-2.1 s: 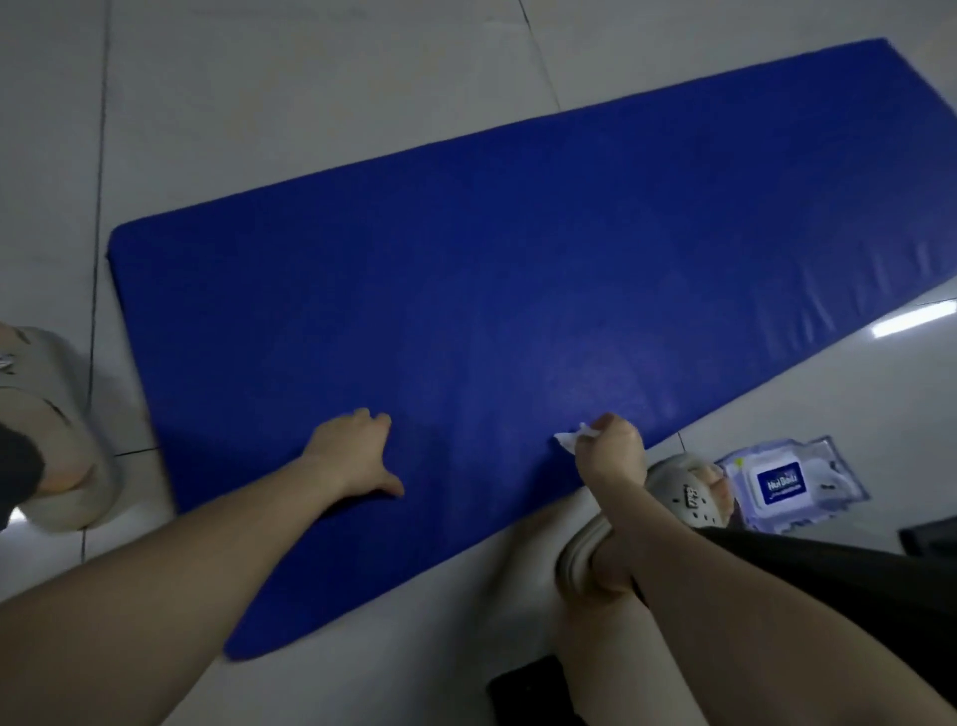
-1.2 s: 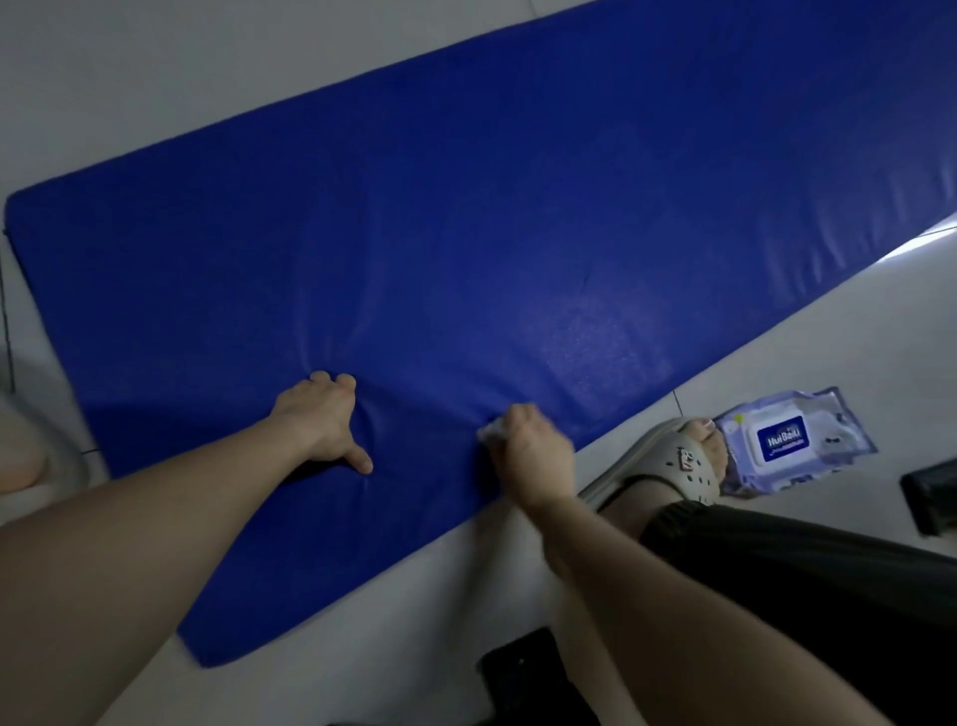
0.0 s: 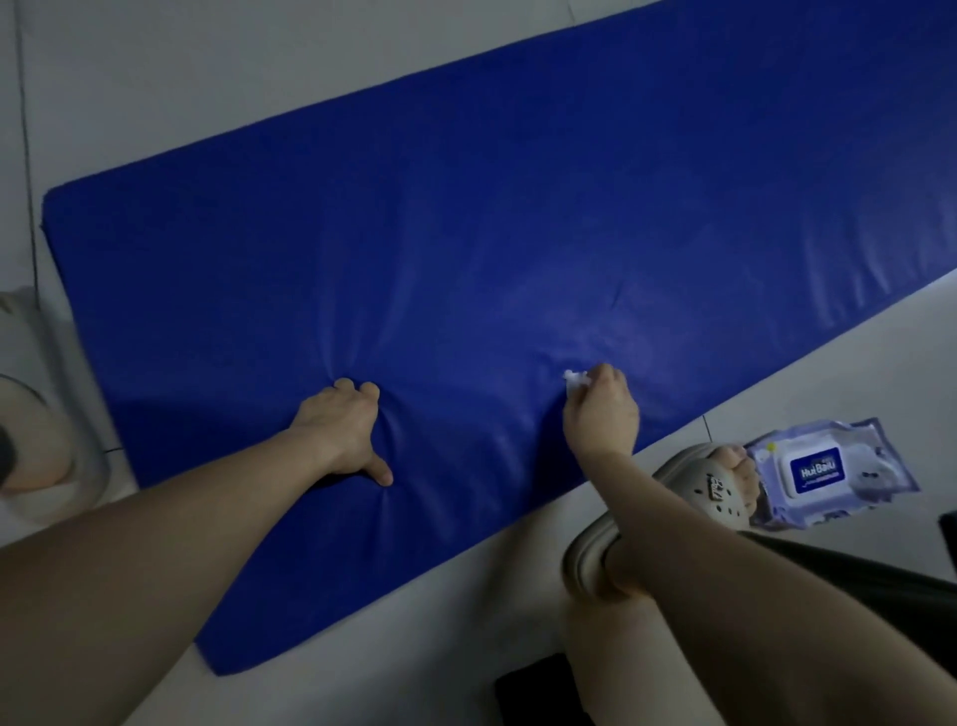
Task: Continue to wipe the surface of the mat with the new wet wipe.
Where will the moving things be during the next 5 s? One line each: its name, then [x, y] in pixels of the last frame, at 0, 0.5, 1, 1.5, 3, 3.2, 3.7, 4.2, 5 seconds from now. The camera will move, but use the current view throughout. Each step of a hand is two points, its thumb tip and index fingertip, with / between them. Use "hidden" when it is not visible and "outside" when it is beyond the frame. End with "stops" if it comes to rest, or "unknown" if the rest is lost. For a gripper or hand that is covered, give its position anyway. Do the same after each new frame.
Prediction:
crumpled white wet wipe: [577, 382] [492, 400] [523, 379] [467, 432] [395, 420] [444, 370] [439, 354] [515, 290] [428, 316]
left hand: [396, 487]/[369, 411] [280, 437]/[207, 443] [276, 471]/[142, 510] [298, 515]/[172, 570] [307, 507]/[268, 357] [306, 508]/[268, 357] [306, 505]/[267, 356] [327, 452]/[268, 351] [302, 414]/[233, 287]
right hand: [577, 377]/[589, 387] [490, 395]/[510, 394] [533, 383]/[537, 380] [469, 425]/[483, 421] [414, 436]/[409, 431] [462, 378]/[460, 379] [452, 371]/[444, 366] [525, 295]/[534, 293] [444, 323]/[450, 320]

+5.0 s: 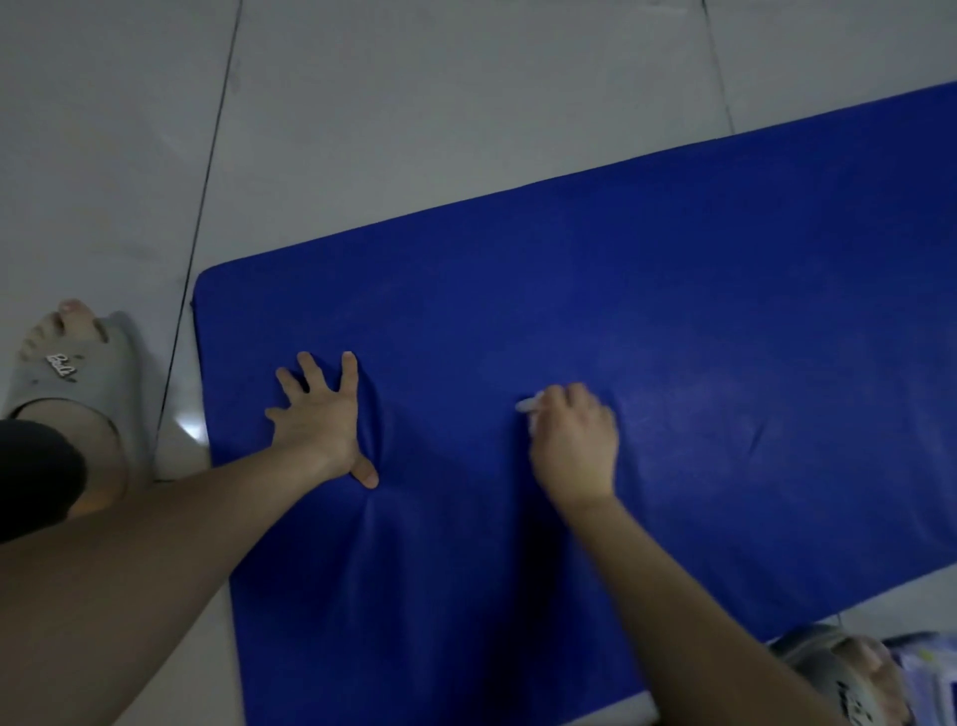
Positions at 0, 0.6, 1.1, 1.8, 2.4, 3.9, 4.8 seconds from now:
crumpled white wet wipe: [529, 407] [453, 414] [638, 343] [528, 352] [573, 339] [411, 351] [417, 318]
left hand: [384, 487]/[347, 345] [383, 486]/[347, 346] [383, 486]/[346, 346] [382, 486]/[344, 346] [382, 486]/[343, 346] [383, 483]/[343, 345] [381, 381]/[351, 255]
right hand: [544, 418]/[552, 417] [466, 432]/[459, 430] [649, 338]/[659, 355] [536, 346]/[548, 364] [595, 328]/[589, 351] [430, 366]/[427, 345] [416, 366]/[421, 353]

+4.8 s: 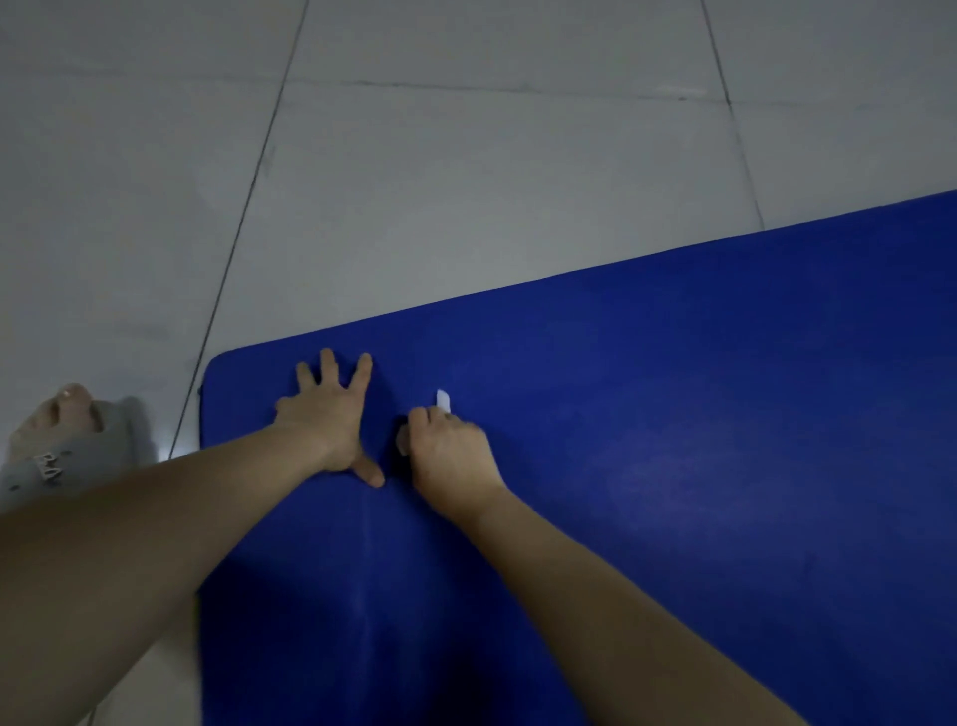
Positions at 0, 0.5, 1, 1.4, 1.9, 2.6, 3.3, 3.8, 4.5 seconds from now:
crumpled white wet wipe: [431, 413] [604, 353] [472, 365] [640, 326] [427, 365] [425, 341] [524, 283] [514, 296] [399, 351]
right hand: [426, 465]/[432, 453] [575, 376]/[599, 364] [464, 406]/[467, 385] [624, 332]/[638, 332] [419, 406]/[427, 373] [426, 373]/[426, 343] [526, 302]/[533, 279] [515, 318]/[531, 282] [423, 333]/[417, 328]

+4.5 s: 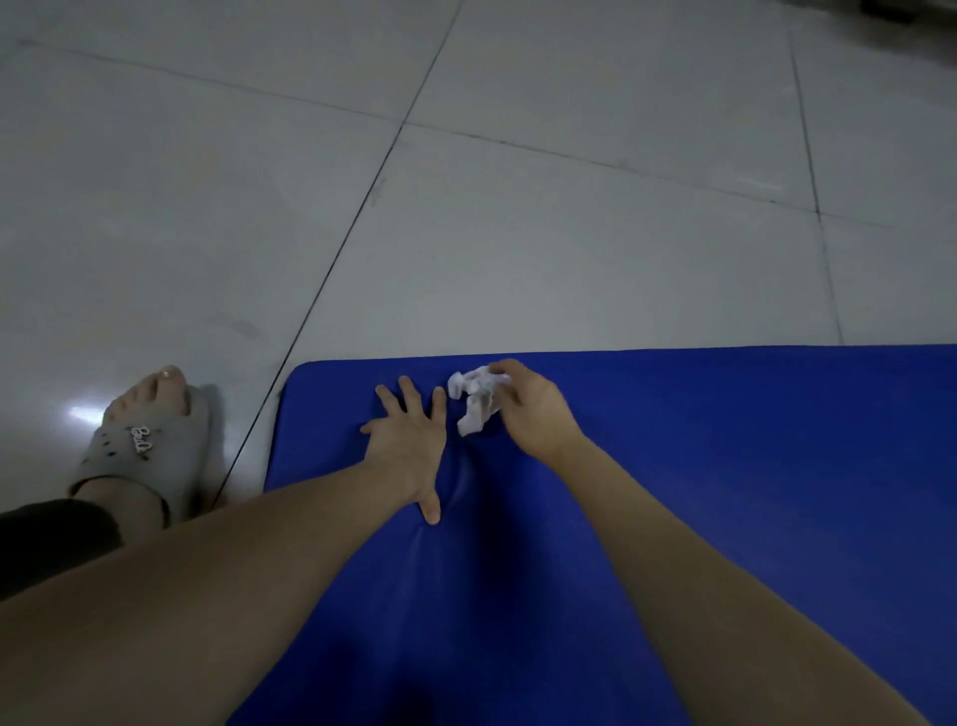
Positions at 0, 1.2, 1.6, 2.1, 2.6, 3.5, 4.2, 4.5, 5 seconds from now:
crumpled white wet wipe: [476, 397] [346, 398] [437, 391] [464, 366] [405, 396] [345, 429] [310, 470] [351, 450] [510, 477]
left hand: [438, 519]/[437, 384] [340, 423]/[344, 405] [438, 412]/[435, 405] [463, 367]/[459, 378] [406, 397]/[413, 407] [355, 428]/[348, 438] [326, 470]/[305, 477] [376, 457]/[353, 451] [518, 505]/[506, 485]
right hand: [502, 385]/[495, 378] [525, 468]/[567, 431] [526, 470]/[569, 437] [526, 467]/[568, 442] [527, 471]/[569, 437] [568, 600]/[634, 526] [561, 597]/[625, 522] [564, 597]/[625, 526] [563, 598]/[616, 536]

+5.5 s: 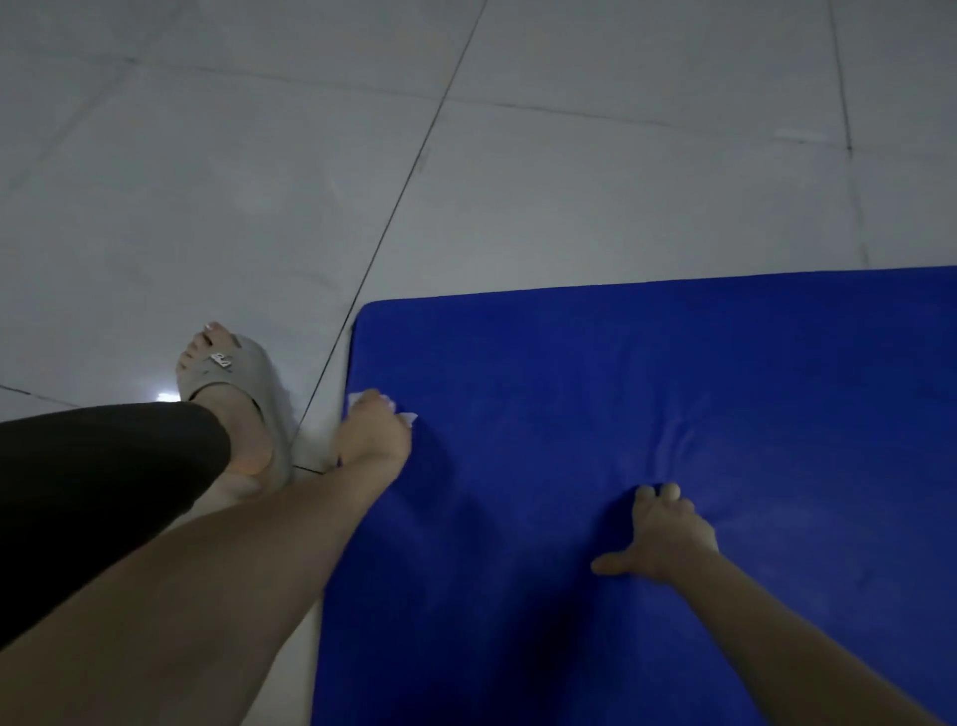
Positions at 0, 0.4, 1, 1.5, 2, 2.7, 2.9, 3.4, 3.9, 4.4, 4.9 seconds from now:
crumpled white wet wipe: [384, 406] [596, 412] [380, 434] [607, 440] [365, 476] [557, 473] [417, 477] [532, 469] [602, 490] [541, 480] [550, 520]
left hand: [409, 410]/[383, 403] [596, 429]/[596, 410] [405, 448]/[384, 443] [615, 457]/[600, 449] [383, 476]/[362, 491] [554, 494]/[550, 484] [416, 487]/[413, 484] [537, 476]/[530, 480] [584, 503]/[593, 491] [406, 490]/[359, 465] [394, 548]/[362, 508]
right hand: [585, 565]/[644, 502] [588, 565]/[633, 507] [584, 561]/[637, 499] [588, 566]/[625, 504] [586, 563]/[636, 499] [600, 568]/[641, 503] [601, 567]/[643, 499] [598, 564]/[641, 500] [607, 536]/[623, 495] [565, 480]/[575, 471] [568, 534]/[552, 532]

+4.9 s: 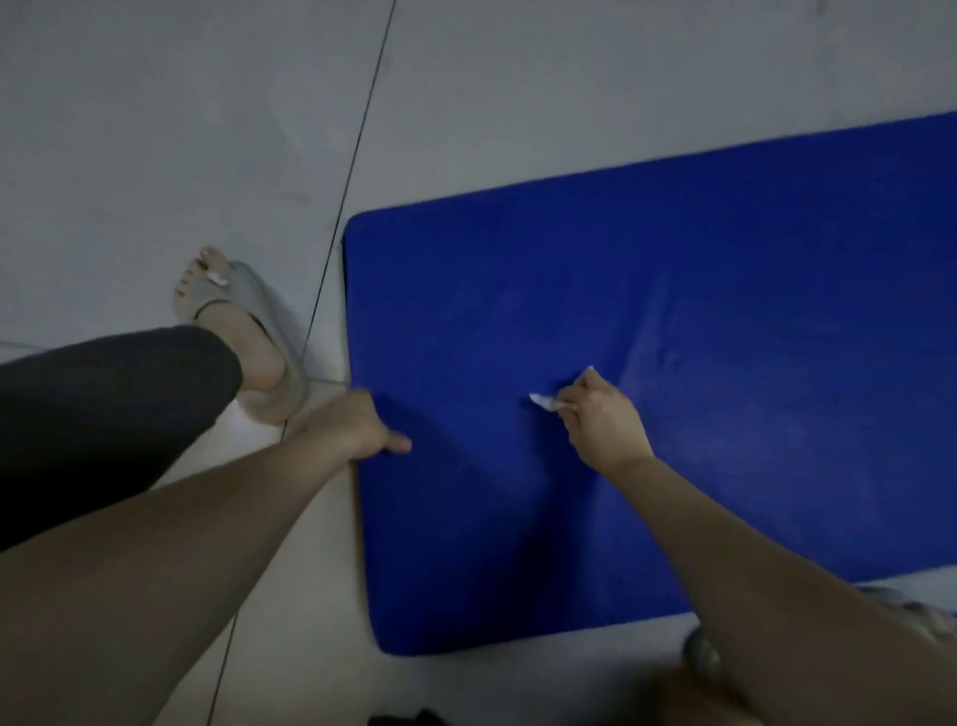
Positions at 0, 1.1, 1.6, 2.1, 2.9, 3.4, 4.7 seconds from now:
crumpled white wet wipe: [556, 398] [599, 393] [521, 404] [487, 426] [369, 485] [611, 424] [354, 514]
left hand: [416, 442]/[379, 414] [408, 467]/[375, 419] [407, 470]/[376, 422] [411, 430]/[393, 433] [398, 413]/[374, 430] stops
right hand: [574, 407]/[558, 409] [611, 380]/[624, 395] [517, 409]/[503, 401] [498, 449]/[492, 437] [385, 496]/[384, 489] [615, 426]/[627, 423] [364, 533]/[361, 508]

